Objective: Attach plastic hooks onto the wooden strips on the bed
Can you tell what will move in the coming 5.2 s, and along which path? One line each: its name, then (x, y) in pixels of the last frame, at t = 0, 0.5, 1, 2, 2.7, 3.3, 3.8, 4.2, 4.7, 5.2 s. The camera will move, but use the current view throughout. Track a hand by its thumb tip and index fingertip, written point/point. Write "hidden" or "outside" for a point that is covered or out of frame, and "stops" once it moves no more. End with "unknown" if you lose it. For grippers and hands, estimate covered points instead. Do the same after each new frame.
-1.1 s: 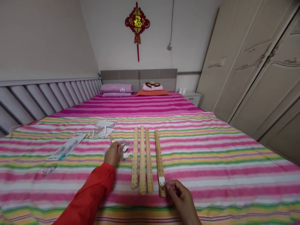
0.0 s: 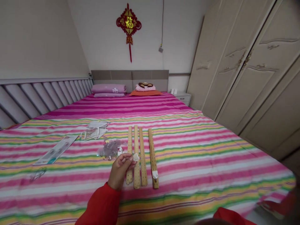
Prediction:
white plastic hook: (136, 157) (149, 158) (152, 160) (153, 161) (154, 163) (154, 164) (154, 165) (154, 164) stops
left hand: (134, 157)/(130, 156) (147, 160)/(145, 159) (157, 162)/(154, 160) (153, 160)/(153, 159) (152, 162)/(155, 161) (152, 164)/(156, 165) (152, 166)/(155, 165) (151, 167)/(155, 161) (118, 148)/(123, 147) (119, 147)/(116, 143)

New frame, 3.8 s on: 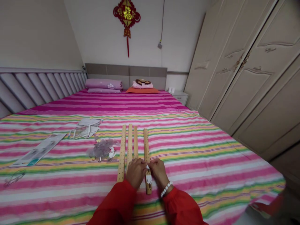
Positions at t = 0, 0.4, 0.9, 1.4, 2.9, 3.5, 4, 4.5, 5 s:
white plastic hook: hidden hidden hidden (110, 148) (150, 159) (150, 158) (149, 153) stops
left hand: (146, 169)/(148, 167) (144, 170)/(148, 163) (110, 149)/(115, 147) (110, 148)/(107, 144) (151, 159)/(150, 161) (150, 158)/(150, 157) (151, 152)/(150, 152) (148, 153)/(146, 152) (147, 153)/(147, 152)
right hand: (147, 162)/(151, 163) (148, 159)/(152, 164) (150, 158)/(152, 166) (150, 158)/(153, 166) (155, 157)/(153, 157) (153, 158)/(154, 157) (152, 151)/(152, 152) (148, 152)/(150, 154) (148, 153)/(150, 154)

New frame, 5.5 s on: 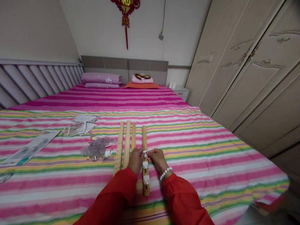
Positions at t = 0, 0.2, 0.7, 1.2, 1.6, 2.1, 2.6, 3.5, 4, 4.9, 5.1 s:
wooden strip: (145, 159) (145, 159) (145, 159) (142, 168) (143, 166) (144, 166) stops
white plastic hook: hidden hidden hidden hidden hidden (108, 149) (104, 150) (112, 152) (110, 152) (136, 151) (140, 152)
left hand: (144, 153)/(146, 153) (144, 154)/(147, 156) (144, 154)/(145, 156) (143, 160)/(145, 160) (113, 149)/(113, 150) (108, 147)/(110, 148) (102, 148)/(103, 146) (113, 148)/(112, 149) (109, 152)/(111, 148) (133, 154)/(133, 154) (142, 152)/(138, 151)
right hand: (146, 152)/(149, 154) (146, 152)/(149, 154) (146, 152)/(148, 155) (145, 157)/(148, 160) (148, 152)/(149, 159) (148, 152)/(150, 159) (149, 153)/(151, 159) (118, 158)/(122, 149) (106, 156)/(111, 151) (135, 153)/(136, 149) (142, 149)/(141, 151)

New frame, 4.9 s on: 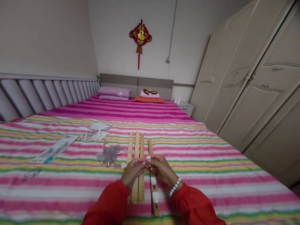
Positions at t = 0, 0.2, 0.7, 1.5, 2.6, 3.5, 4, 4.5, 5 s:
white plastic hook: (124, 166) (124, 166) (124, 166) (124, 166) (124, 166) (124, 166) (124, 167) (128, 158) (150, 154)
left hand: (146, 161)/(145, 162) (153, 160)/(149, 160) (152, 157)/(151, 155) (150, 161)/(152, 158) (152, 161)/(152, 164) (149, 166)/(151, 162) (121, 170)/(127, 165) (129, 158)/(130, 157) (151, 152)/(147, 151)
right hand: (148, 160)/(147, 158) (153, 157)/(152, 159) (154, 155)/(155, 156) (153, 157)/(155, 158) (153, 158)/(156, 161) (151, 159)/(155, 166) (155, 160)/(157, 167) (154, 160)/(156, 165) (150, 152)/(151, 153)

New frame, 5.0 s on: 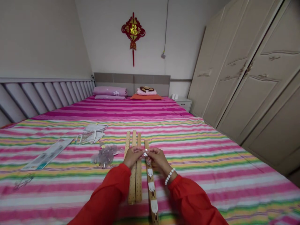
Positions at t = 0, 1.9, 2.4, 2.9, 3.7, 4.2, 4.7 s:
white plastic hook: hidden hidden hidden hidden (116, 149) (133, 148) (146, 146)
left hand: (147, 151)/(143, 150) (147, 154)/(148, 156) (147, 156)/(149, 155) (123, 153)/(124, 150) (116, 149)/(116, 149) (131, 148)/(130, 148) (147, 144)/(145, 145)
right hand: (146, 151)/(147, 153) (148, 152)/(152, 157) (147, 152)/(151, 156) (150, 148)/(152, 157) (151, 150)/(153, 157) (152, 149)/(155, 154) (147, 144)/(149, 146)

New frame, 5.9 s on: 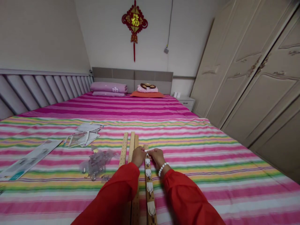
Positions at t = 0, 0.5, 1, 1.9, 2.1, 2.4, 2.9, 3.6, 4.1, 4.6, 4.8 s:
clear plastic hook: hidden hidden hidden hidden hidden (103, 177) (112, 179) (143, 184) (145, 169) (146, 150) (146, 152)
left hand: (146, 153)/(146, 152) (146, 153)/(148, 157) (145, 154)/(146, 156) (141, 173)/(146, 166) (111, 173)/(119, 170) (99, 180)/(106, 178) (105, 182)/(107, 183) (141, 192)/(139, 193) (144, 170)/(140, 169) (143, 153)/(143, 152) (143, 153)/(143, 153)
right hand: (147, 151)/(150, 153) (146, 152)/(151, 153) (146, 151)/(151, 154) (149, 165)/(151, 173) (150, 167)/(152, 174) (155, 169)/(155, 173) (149, 178)/(150, 181) (143, 188)/(144, 189) (148, 171)/(149, 171) (148, 152)/(150, 152) (149, 153)/(150, 153)

